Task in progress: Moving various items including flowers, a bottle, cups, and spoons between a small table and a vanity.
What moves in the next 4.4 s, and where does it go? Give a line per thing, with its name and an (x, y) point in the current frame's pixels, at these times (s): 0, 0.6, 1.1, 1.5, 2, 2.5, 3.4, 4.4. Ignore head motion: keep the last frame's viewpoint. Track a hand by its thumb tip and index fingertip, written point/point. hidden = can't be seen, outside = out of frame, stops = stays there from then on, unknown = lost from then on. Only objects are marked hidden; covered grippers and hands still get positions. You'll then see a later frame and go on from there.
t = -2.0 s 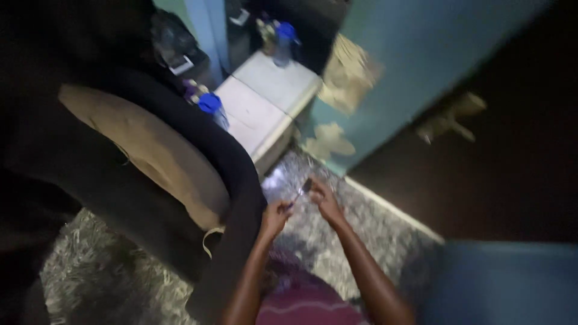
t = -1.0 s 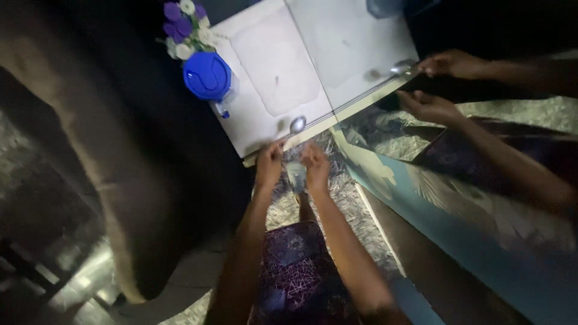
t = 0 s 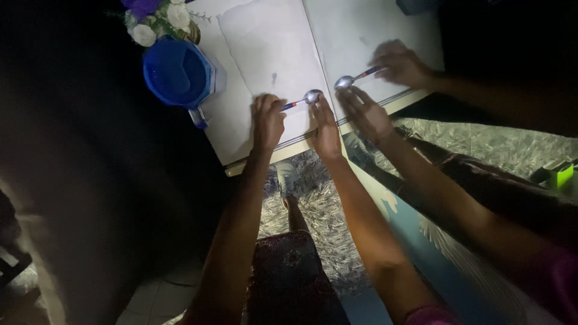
metal spoon with blue handle: (301, 101) (289, 113) stops
left hand: (287, 119)/(287, 105) (269, 213)/(257, 193) outside outside outside outside outside outside
right hand: (310, 123)/(313, 101) (298, 191)/(295, 165) outside outside outside outside outside outside

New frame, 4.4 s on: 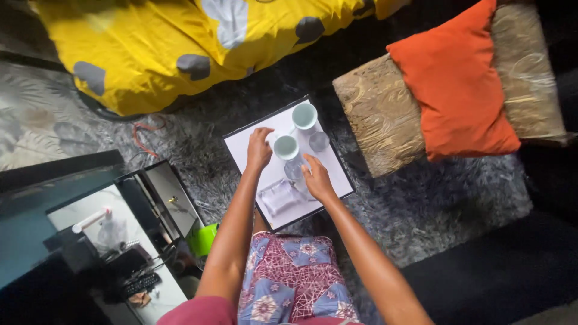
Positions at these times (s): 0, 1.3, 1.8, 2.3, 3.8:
white patterned ceramic mug: (305, 117) (312, 128) (348, 248) outside outside
left hand: (265, 144)/(272, 131) (293, 137)/(292, 131) (322, 240)/(330, 232) outside outside
right hand: (303, 166)/(305, 155) (326, 149)/(330, 111) (340, 264)/(373, 235) outside outside

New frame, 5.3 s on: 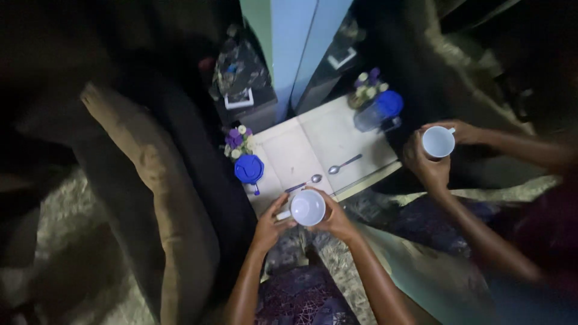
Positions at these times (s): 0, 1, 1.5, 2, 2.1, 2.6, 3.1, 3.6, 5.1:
white patterned ceramic mug: (307, 208) (294, 145) (292, 139) (293, 136) (293, 135) (295, 134) (296, 135) (291, 130) hidden
left hand: (296, 225)/(286, 195) (304, 159)/(286, 147) (290, 155)/(288, 128) (294, 145)/(287, 124) (293, 144)/(286, 123) (295, 142)/(288, 124) (295, 145)/(283, 122) (294, 175)/(275, 157) outside
right hand: (307, 232)/(307, 188) (302, 143)/(291, 149) (294, 133)/(293, 141) (303, 133)/(298, 142) (304, 135)/(298, 140) (306, 136)/(303, 137) (307, 144)/(303, 145) (299, 166)/(299, 167) outside

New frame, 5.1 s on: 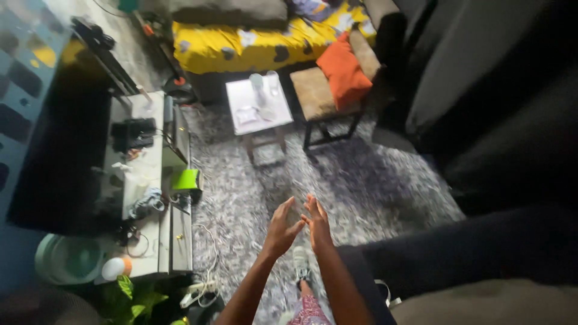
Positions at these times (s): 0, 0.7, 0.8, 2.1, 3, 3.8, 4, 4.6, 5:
white patterned ceramic mug: (256, 82) (256, 82) (256, 82) (255, 79) (247, 64) (252, 45) (262, 51) (298, 120) (312, 147)
left hand: (302, 223)/(292, 198) (251, 115)/(239, 103) (239, 102)/(229, 92) (248, 80)/(245, 81) (239, 56)/(243, 55) (240, 28)/(250, 31) (244, 36)/(261, 35) (280, 103)/(301, 104) (310, 123)/(322, 134)
right hand: (316, 200)/(309, 195) (262, 106)/(262, 112) (251, 96)/(252, 101) (257, 64)/(259, 73) (249, 54)/(250, 46) (241, 35)/(256, 25) (248, 41)/(267, 31) (281, 102)/(309, 101) (303, 126)/(329, 139)

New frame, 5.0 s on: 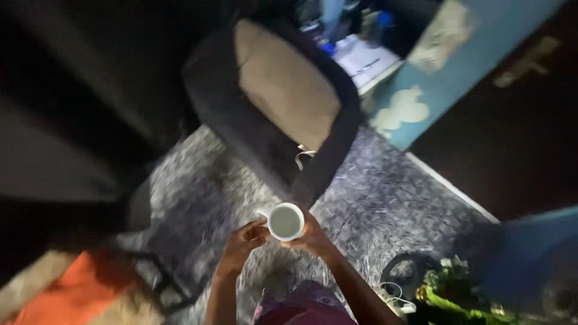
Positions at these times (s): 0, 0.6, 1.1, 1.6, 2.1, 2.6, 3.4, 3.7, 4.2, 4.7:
white patterned ceramic mug: (285, 222) (368, 182) (248, 265) outside outside outside outside outside outside (331, 190)
left hand: (270, 235)/(269, 218) (355, 188)/(343, 164) (254, 287)/(238, 281) outside outside outside outside outside outside (319, 214)/(313, 203)
right hand: (285, 236)/(285, 198) (366, 199)/(364, 161) (271, 277)/(233, 259) outside outside outside outside outside outside (340, 210)/(333, 167)

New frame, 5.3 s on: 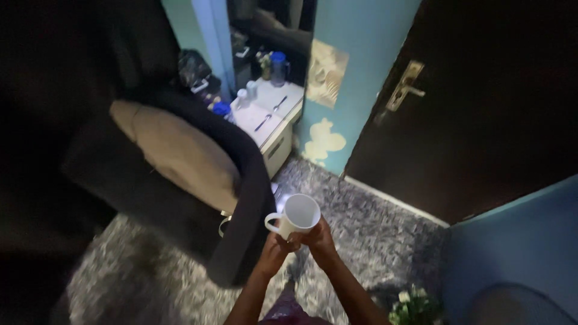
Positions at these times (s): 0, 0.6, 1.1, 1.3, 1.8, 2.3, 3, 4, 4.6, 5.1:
white patterned ceramic mug: (299, 217) (297, 100) (282, 75) (268, 74) (253, 89) (250, 96) (251, 100) (256, 98) (256, 98) hidden
left hand: (296, 240)/(296, 224) (299, 129)/(292, 119) (276, 93)/(275, 95) (265, 95)/(268, 97) (252, 106)/(249, 111) (248, 110)/(252, 113) (250, 114)/(253, 119) (245, 92)/(245, 103) (239, 150)/(230, 163) (278, 295)/(265, 315)
right hand: (300, 228)/(302, 209) (298, 107)/(298, 105) (281, 78)/(279, 85) (269, 78)/(268, 84) (254, 95)/(257, 87) (251, 101)/(253, 94) (251, 105)/(254, 101) (251, 105)/(251, 108) (247, 152)/(231, 163) (285, 289)/(257, 305)

